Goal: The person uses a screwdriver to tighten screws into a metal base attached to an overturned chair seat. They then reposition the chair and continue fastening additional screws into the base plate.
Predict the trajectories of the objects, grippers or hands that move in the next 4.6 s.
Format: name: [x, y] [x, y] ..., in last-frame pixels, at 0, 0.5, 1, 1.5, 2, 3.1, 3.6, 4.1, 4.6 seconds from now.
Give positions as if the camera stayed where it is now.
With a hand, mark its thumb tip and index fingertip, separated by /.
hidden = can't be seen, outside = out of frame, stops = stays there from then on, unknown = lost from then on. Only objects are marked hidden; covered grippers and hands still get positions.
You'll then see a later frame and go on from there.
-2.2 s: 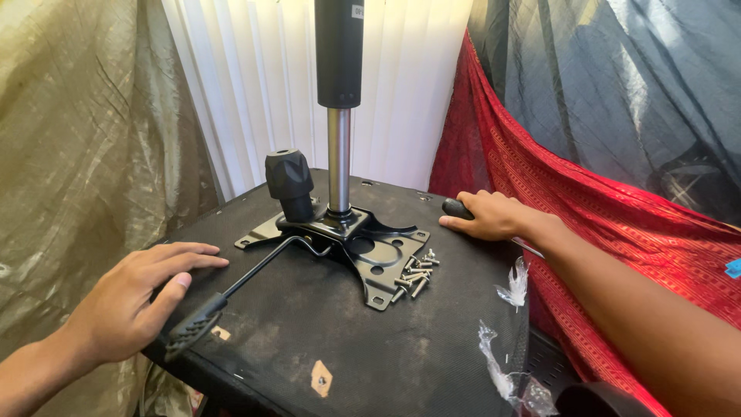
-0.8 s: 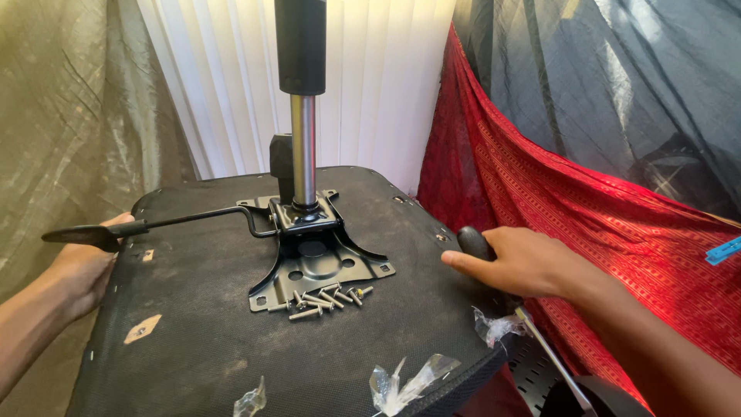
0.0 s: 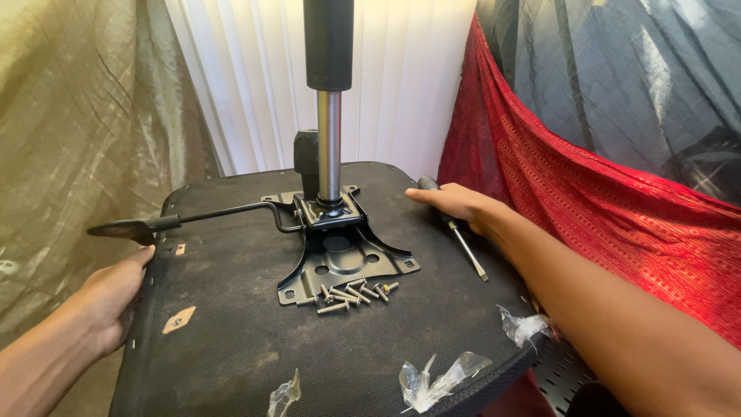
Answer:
black-handled screwdriver: [447, 218] [458, 228] [494, 241] [487, 210] [405, 208] [406, 221] stops
black chair seat: [326, 284] [335, 287] [350, 289] [357, 288] [344, 297] stops
metal chair base plate with gas cylinder and lever: [330, 213] [330, 213] [330, 213] [330, 213] [337, 241] [354, 233] stops
left hand: [152, 247]/[178, 266] [153, 238]/[160, 256] [185, 226]/[203, 231] [197, 227]/[213, 238] [231, 227]/[194, 247] [325, 218]/[313, 212] [323, 212]/[315, 209] [318, 213]/[304, 209] [309, 218]/[295, 216]
right hand: [412, 195]/[434, 205] [421, 216]/[434, 226] [450, 231]/[462, 239] [463, 225]/[479, 216] [368, 226]/[384, 213] [394, 247]/[384, 204] [385, 239]/[379, 202] [391, 242]/[379, 200] [391, 246]/[379, 203]

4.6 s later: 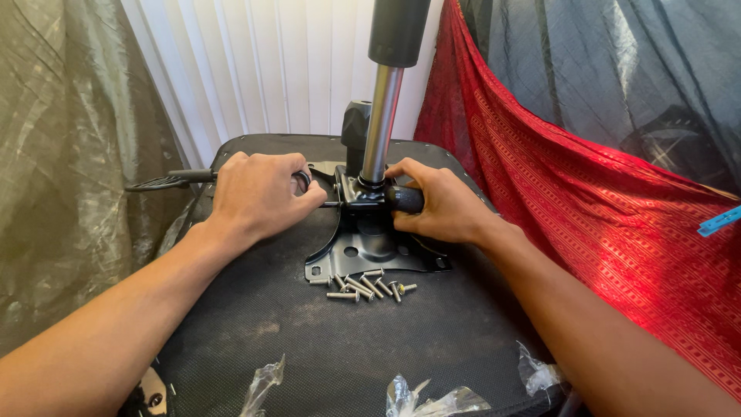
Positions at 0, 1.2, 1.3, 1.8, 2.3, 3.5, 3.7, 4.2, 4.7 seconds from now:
black-handled screwdriver: [411, 199] [434, 171] [435, 174] [424, 197] [420, 199] [418, 201] [414, 205] stops
left hand: [316, 188]/[301, 186] [314, 186]/[298, 184] [312, 188]/[297, 186] [339, 195]/[308, 203] [335, 195]/[307, 205] [336, 195]/[304, 206] [336, 197]/[305, 208] stops
right hand: [399, 222]/[388, 178] [404, 185]/[421, 190] [408, 187]/[427, 191] [406, 223]/[418, 224] [402, 224]/[421, 223] [403, 224]/[413, 223] [401, 229]/[413, 234] [403, 231]/[410, 234] [405, 234]/[409, 235]

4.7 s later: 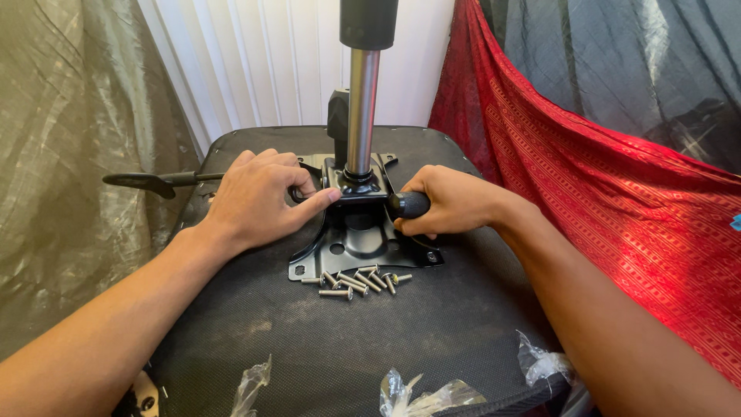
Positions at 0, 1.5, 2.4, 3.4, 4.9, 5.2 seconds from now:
black-handled screwdriver: [412, 205] [414, 204] [417, 204] [417, 204] [418, 173] [412, 181]
left hand: [334, 198]/[301, 207] [335, 200]/[300, 207] [338, 200]/[300, 209] [337, 201]/[304, 207] [355, 231]/[337, 228] [369, 267]/[379, 262]
right hand: [403, 232]/[408, 233] [402, 232]/[407, 234] [403, 231]/[413, 232] [406, 232]/[407, 233] [383, 196]/[394, 169] [373, 198]/[384, 187]

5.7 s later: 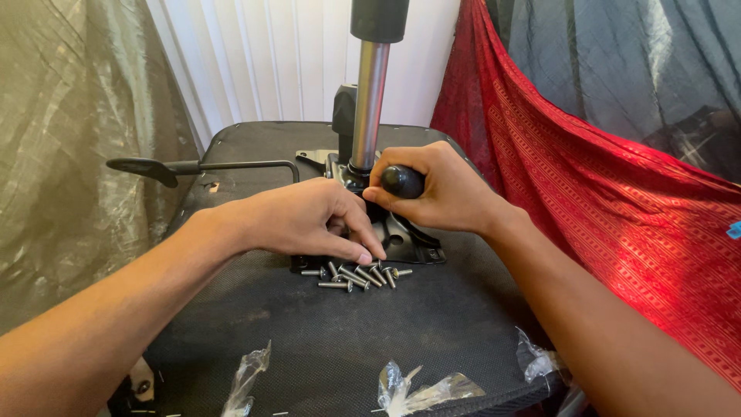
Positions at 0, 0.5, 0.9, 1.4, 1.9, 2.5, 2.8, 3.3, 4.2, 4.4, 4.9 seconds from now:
black-handled screwdriver: [405, 182] [403, 181] [406, 182] [407, 179] [409, 177] [408, 178] [392, 184] [404, 122] [391, 215] [396, 220] [412, 231]
silver screw: [372, 263] [364, 253] [314, 237] [306, 251] [301, 262] stops
left hand: [365, 264]/[382, 257] [360, 260]/[360, 254] [305, 246]/[311, 237] [292, 253]/[309, 239] [289, 261]/[302, 248] [292, 266]/[317, 253] [294, 269]/[317, 256] [292, 262]/[316, 245] [299, 261]/[317, 246] [303, 259]/[302, 251] [294, 269]/[316, 257]
right hand: [368, 197]/[376, 186] [367, 194]/[377, 186] [369, 196]/[379, 191] [369, 190]/[381, 183] [371, 189]/[380, 180] [370, 190]/[380, 183] [350, 201]/[359, 188] [382, 111]/[361, 94] [368, 250]/[360, 240] [373, 261]/[391, 249] [403, 281]/[398, 267]

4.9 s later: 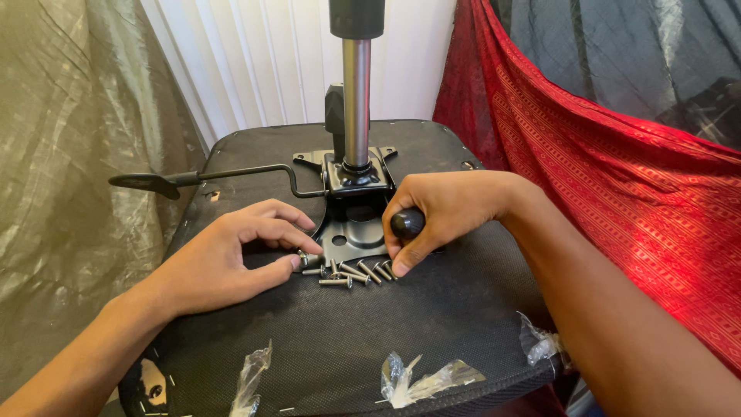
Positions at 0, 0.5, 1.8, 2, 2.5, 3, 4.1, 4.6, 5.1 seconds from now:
black-handled screwdriver: [409, 224] [450, 191] [444, 202] [447, 195] [444, 205] [401, 157] [289, 133] [282, 142] [280, 143]
silver screw with yellowish washer: [396, 265] [426, 233] [433, 245] [431, 245] [431, 245] [431, 245] hidden hidden hidden
left hand: [294, 267]/[315, 254] [301, 274]/[314, 257] [301, 265]/[304, 240] [301, 256]/[296, 245] [292, 260]/[305, 251] [282, 255]/[307, 246] [281, 204]/[305, 198] [281, 208]/[309, 203] [283, 212]/[309, 211]
right hand: [401, 274]/[397, 260] [438, 234]/[422, 231] [428, 247]/[437, 243] [430, 240]/[430, 230] [429, 248]/[447, 239] [356, 191]/[369, 190] [301, 45]/[264, 12] [243, 52]/[251, 12] [232, 57]/[244, 15]

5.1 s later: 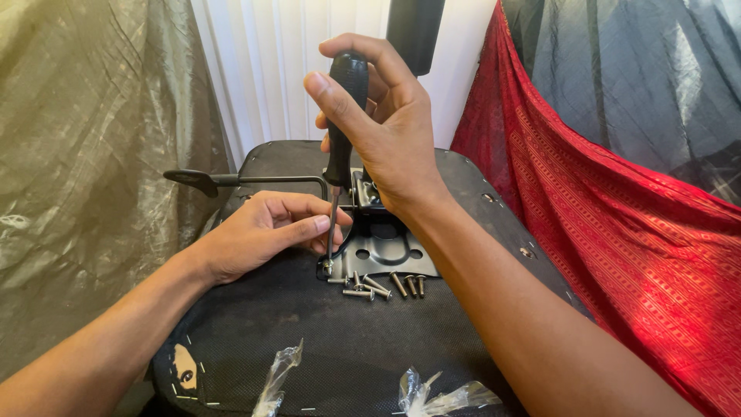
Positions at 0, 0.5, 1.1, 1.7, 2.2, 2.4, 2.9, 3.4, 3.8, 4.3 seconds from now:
right hand: [313, 86]/[324, 49] [313, 79]/[307, 57] [324, 83]/[307, 52] [327, 82]/[307, 52] [317, 85]/[332, 69] [323, 83]/[316, 84] [336, 73]/[306, 85] [336, 68]/[298, 91] [366, 45]/[295, 86] [335, 73]/[305, 99]

